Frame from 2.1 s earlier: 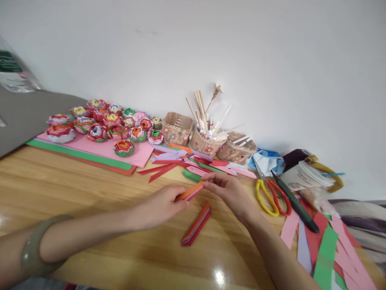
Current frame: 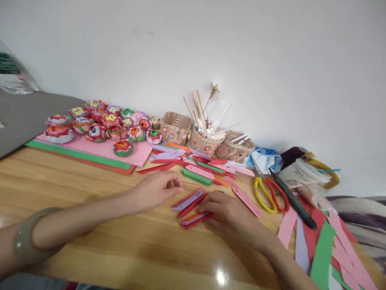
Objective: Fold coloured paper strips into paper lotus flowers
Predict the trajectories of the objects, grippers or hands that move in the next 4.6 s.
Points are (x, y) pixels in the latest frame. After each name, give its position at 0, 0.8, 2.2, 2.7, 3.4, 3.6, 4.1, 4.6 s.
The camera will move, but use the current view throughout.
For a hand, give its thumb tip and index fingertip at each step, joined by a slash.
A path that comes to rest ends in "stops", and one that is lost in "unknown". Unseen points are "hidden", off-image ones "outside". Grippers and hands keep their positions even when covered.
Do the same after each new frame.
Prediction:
stack of folded orange, lilac and red paper strips: (189, 201) (190, 192) (185, 194) (184, 193) (182, 195) (187, 194) stops
left hand: (180, 189)/(180, 192) (177, 188)/(183, 192) (174, 194)/(181, 194) (173, 195)/(178, 196) (181, 186)/(180, 190) (178, 147)/(183, 150) (182, 147)/(184, 150) (182, 128)/(182, 131)
right hand: (204, 216)/(196, 215) (203, 197)/(199, 199) (202, 190)/(198, 193) (199, 190)/(196, 191) (196, 192)/(191, 192) (199, 182)/(197, 183) (212, 170)/(208, 173) (206, 168)/(204, 170)

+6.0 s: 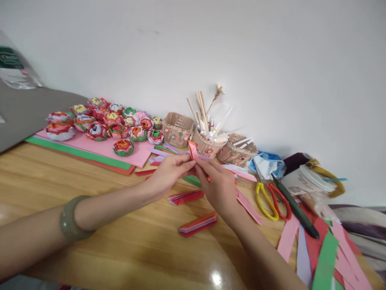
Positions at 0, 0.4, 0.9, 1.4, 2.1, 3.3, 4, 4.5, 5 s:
folded paper strip stack with orange outer layer: (193, 151) (192, 150) (177, 135) (169, 122) (191, 147) (184, 149) (176, 136) (183, 145) (193, 153)
folded pink paper strip: (194, 151) (193, 149) (177, 135) (169, 122) hidden hidden hidden hidden hidden
folded lilac paper strip: hidden hidden hidden (178, 157) (192, 144) (185, 148) (177, 135) (183, 144) (194, 152)
folded red paper strip: hidden hidden hidden hidden hidden hidden hidden (221, 167) (221, 153)
left hand: (199, 163)/(205, 163) (198, 163)/(204, 159) (182, 137)/(187, 138) (172, 123)/(178, 122) (192, 150)/(196, 151) (188, 151)/(191, 151) (179, 140)/(185, 137) (183, 149)/(190, 145) (195, 159)/(200, 158)
right hand: (199, 165)/(190, 160) (195, 168)/(188, 156) (208, 169)/(203, 171) (182, 158)/(184, 161) (200, 162)/(195, 164) (205, 160)/(199, 160) (217, 168)/(212, 171) (227, 169)/(226, 169) (216, 157)/(211, 157)

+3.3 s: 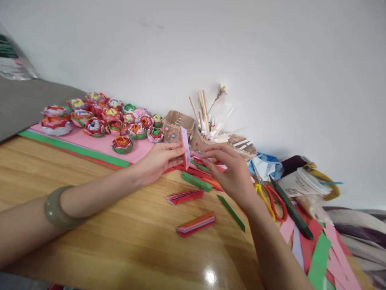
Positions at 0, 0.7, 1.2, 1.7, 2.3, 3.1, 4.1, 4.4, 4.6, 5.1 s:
folded paper strip stack with orange outer layer: (185, 148) (177, 134) (183, 144) (193, 152) (201, 163) (181, 187) (182, 204) (195, 197) (195, 199) (198, 200)
folded lilac paper strip: (186, 147) (178, 134) (184, 143) (195, 152) hidden hidden hidden hidden hidden hidden
folded red paper strip: hidden hidden (221, 167) (222, 154) (203, 163) hidden hidden hidden hidden hidden
left hand: (189, 150)/(192, 151) (180, 138)/(186, 136) (184, 148)/(191, 144) (196, 158)/(201, 158) (203, 168)/(205, 171) (195, 180)/(190, 201) (202, 205)/(188, 215) (210, 210)/(195, 219) (212, 212)/(196, 223) (199, 202)/(178, 211)
right hand: (206, 160)/(200, 160) (217, 168)/(212, 171) (227, 169)/(225, 169) (218, 157)/(212, 157) (197, 166)/(203, 143) (198, 173)/(198, 150) (162, 232)/(191, 167) (193, 218)/(205, 163) (205, 196)/(194, 183) (205, 209)/(197, 191)

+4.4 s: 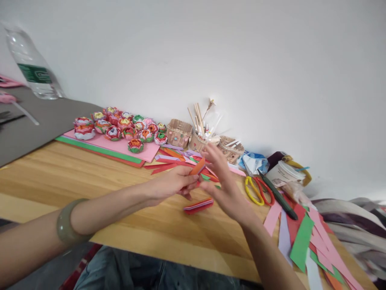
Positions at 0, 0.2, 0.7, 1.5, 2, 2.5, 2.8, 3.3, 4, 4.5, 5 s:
stack of folded orange, lilac and red paper strips: (189, 185) (189, 185) (189, 185) (189, 185) (189, 185) (194, 182) (195, 179) (199, 174) (194, 166) (195, 168) (187, 164)
folded paper strip stack with orange outer layer: (197, 170) (196, 173) (199, 176) (204, 174) (210, 169) (211, 168) (217, 171) (206, 173) (196, 166) hidden hidden
left hand: (207, 177)/(197, 185) (209, 179)/(198, 187) (200, 178)/(185, 185) (201, 174)/(202, 172) (199, 172)/(198, 169) (188, 183)/(188, 186) (187, 181)/(188, 187) (200, 172)/(197, 175) (198, 170)/(193, 171) (197, 167)/(193, 162) (190, 163)/(190, 165)
right hand: (196, 181)/(202, 146) (203, 172)/(195, 164) (204, 183)/(198, 170) (207, 183)/(201, 173) (217, 175)/(212, 175) (218, 174)/(213, 179) (219, 171)/(214, 177) (206, 171)/(202, 174) (190, 179)/(192, 168) (198, 175)/(189, 177) (198, 198)/(194, 186)

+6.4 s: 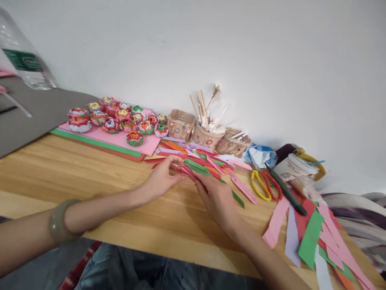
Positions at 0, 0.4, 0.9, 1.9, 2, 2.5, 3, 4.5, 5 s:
stack of folded orange, lilac and red paper strips: (188, 172) (189, 179) (185, 178) (186, 180) (186, 180) (186, 181) (184, 180) (188, 181) (187, 183)
left hand: (186, 176)/(186, 164) (180, 182)/(194, 177) (180, 179)/(185, 170) (180, 185)/(180, 169) (181, 186)/(180, 169) (179, 182)/(181, 170) (180, 185)/(181, 170) (185, 180)/(188, 183) (185, 181)/(188, 185)
right hand: (196, 181)/(190, 177) (197, 185)/(190, 177) (202, 188)/(190, 177) (199, 192)/(191, 175) (199, 192)/(191, 175) (198, 194)/(190, 174) (192, 193)/(186, 173) (193, 184)/(189, 182) (192, 187)/(188, 184)

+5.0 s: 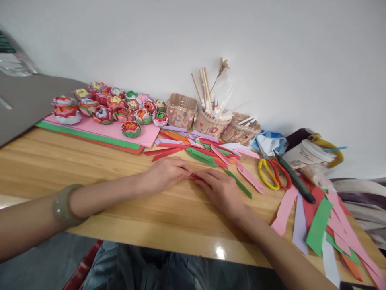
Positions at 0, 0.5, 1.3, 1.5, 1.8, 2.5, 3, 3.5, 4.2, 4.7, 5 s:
stack of folded orange, lilac and red paper strips: (192, 176) (192, 169) (207, 171) (213, 164) (207, 151) (200, 148) (198, 153) (198, 154) (200, 156) (197, 146) (196, 144)
left hand: (189, 174)/(192, 178) (188, 170)/(192, 167) (209, 167)/(220, 166) (212, 160)/(217, 159) (209, 147)/(207, 151) (208, 138)/(207, 146) (208, 140)/(211, 136) (209, 142)/(211, 140) (208, 143)/(208, 149) (198, 138)/(205, 137) (204, 145)/(207, 140)
right hand: (197, 180)/(193, 176) (201, 177)/(193, 166) (207, 173)/(200, 167) (214, 168)/(206, 163) (213, 156)/(203, 153) (199, 161)/(209, 127) (192, 171)/(198, 128) (188, 176)/(201, 125) (198, 172)/(204, 130) (200, 150)/(198, 152) (190, 158)/(190, 152)

